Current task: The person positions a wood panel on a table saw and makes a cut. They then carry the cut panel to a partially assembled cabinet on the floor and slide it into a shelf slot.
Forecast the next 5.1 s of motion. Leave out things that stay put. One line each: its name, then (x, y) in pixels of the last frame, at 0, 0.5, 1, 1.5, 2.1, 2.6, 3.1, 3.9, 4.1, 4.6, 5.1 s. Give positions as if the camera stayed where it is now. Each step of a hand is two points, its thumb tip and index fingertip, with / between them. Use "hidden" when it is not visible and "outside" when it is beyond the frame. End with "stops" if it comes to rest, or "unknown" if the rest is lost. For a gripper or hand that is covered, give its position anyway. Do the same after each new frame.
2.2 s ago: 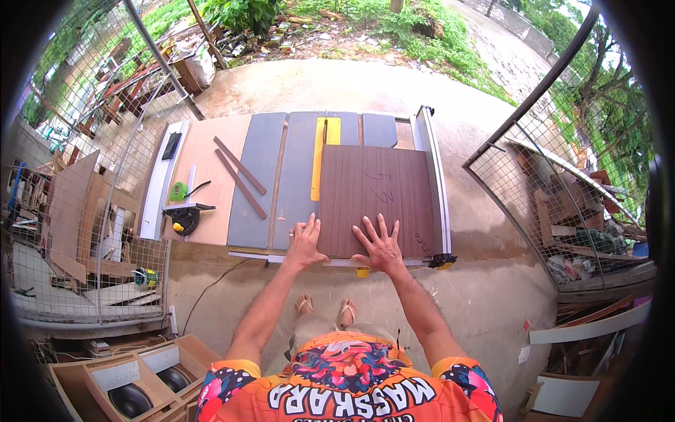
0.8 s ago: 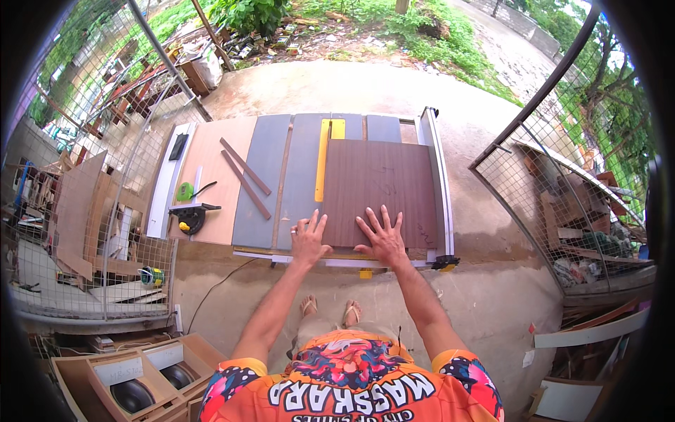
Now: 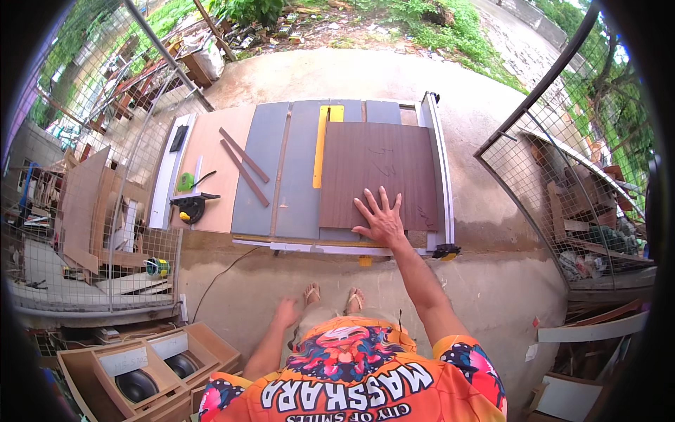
dark brown wood panel: (379, 174) (376, 172) (375, 169) (376, 167) (377, 163) (376, 160) (375, 156) (376, 150) (376, 149) stops
left hand: (300, 312)/(297, 301) (301, 338)/(296, 330) (300, 341)/(293, 332) (303, 343)/(298, 334) (305, 344)/(300, 337) (305, 347)/(295, 340) (306, 347)/(296, 342) (306, 348)/(296, 343) (306, 348)/(296, 343) (306, 348)/(296, 343) (305, 329)/(302, 328)
right hand: (354, 230)/(357, 200) (354, 227)/(357, 197) (354, 224)/(358, 195) (355, 220)/(358, 191) (356, 216)/(359, 187) unknown

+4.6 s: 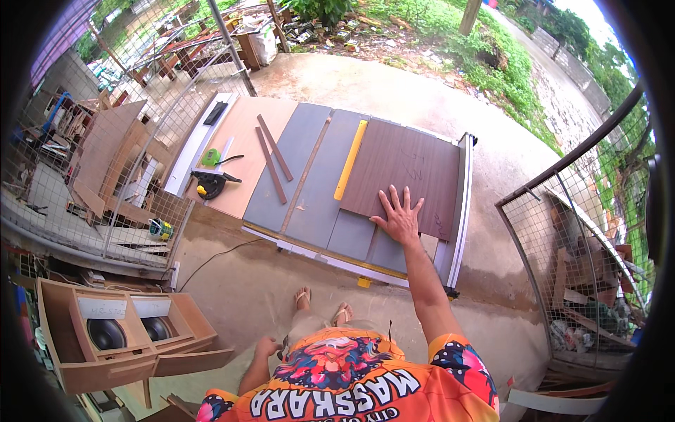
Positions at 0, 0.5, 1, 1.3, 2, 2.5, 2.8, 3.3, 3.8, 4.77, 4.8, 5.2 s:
left hand: (283, 348)/(274, 341) (288, 329)/(284, 328) (378, 261)/(380, 238) (398, 233)/(390, 210) (403, 220)/(387, 202) (406, 214)/(390, 199) (407, 219)/(390, 198) (407, 221)/(390, 197) (408, 223)/(391, 198) (409, 218)/(392, 192) stops
right hand: (373, 218)/(383, 192) (373, 214)/(383, 189) (377, 214)/(391, 186) (389, 211)/(395, 187) (387, 206)/(392, 186) (394, 211)/(396, 188) (396, 216)/(401, 188) (408, 175)/(408, 158) (372, 116)/(379, 105) (366, 111)/(367, 112) stops

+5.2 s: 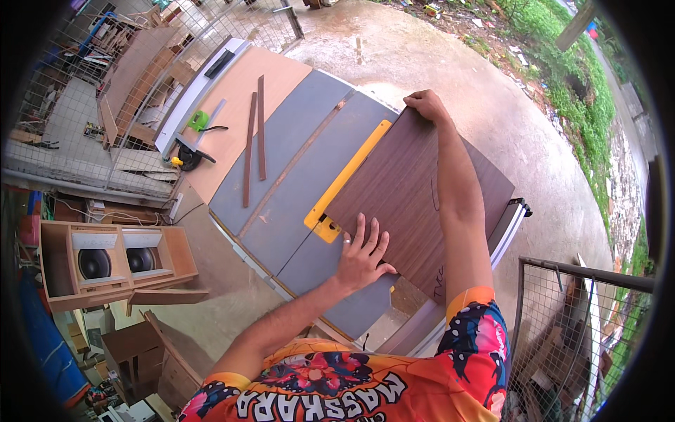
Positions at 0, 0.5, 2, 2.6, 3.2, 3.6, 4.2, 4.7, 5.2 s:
dark brown wood panel: (420, 196) (426, 196) (426, 190) (427, 186) (432, 184) (430, 184) (431, 181) stops
left hand: (394, 271)/(388, 232) (391, 269)/(387, 233) (401, 264)/(394, 225) (403, 261)/(396, 222) (402, 258)/(398, 219) (405, 256)/(400, 216) (409, 253)/(404, 212) stops
right hand: (404, 100)/(407, 100) (404, 100)/(407, 97) (409, 94)/(411, 94) (410, 92)/(412, 93) (410, 90)/(412, 90) (412, 89)/(415, 89) stops

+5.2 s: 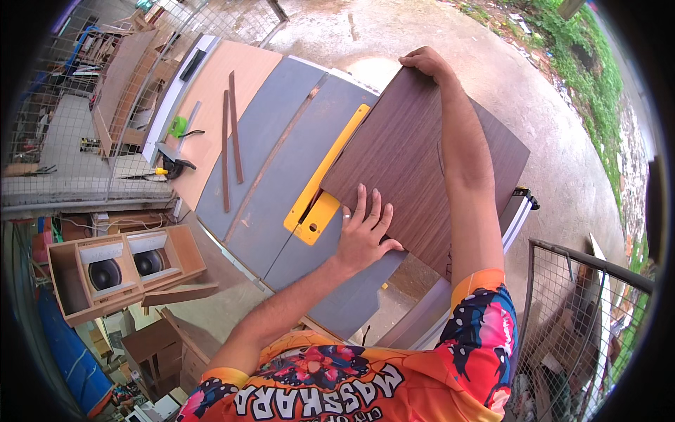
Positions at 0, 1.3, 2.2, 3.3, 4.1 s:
dark brown wood panel: (424, 166) (432, 152) (434, 152) (443, 145) (458, 118)
thin brown wood strip: (361, 123) (377, 75) (236, 86) stops
left hand: (400, 249)/(392, 204) (408, 238)/(401, 196) (416, 226)/(403, 185) (376, 285)/(380, 270) (257, 335)/(255, 337)
right hand: (398, 60)/(403, 59) (432, 30)/(432, 38) (388, 114)/(395, 83) (449, 210)/(443, 183) (509, 153)/(502, 130)

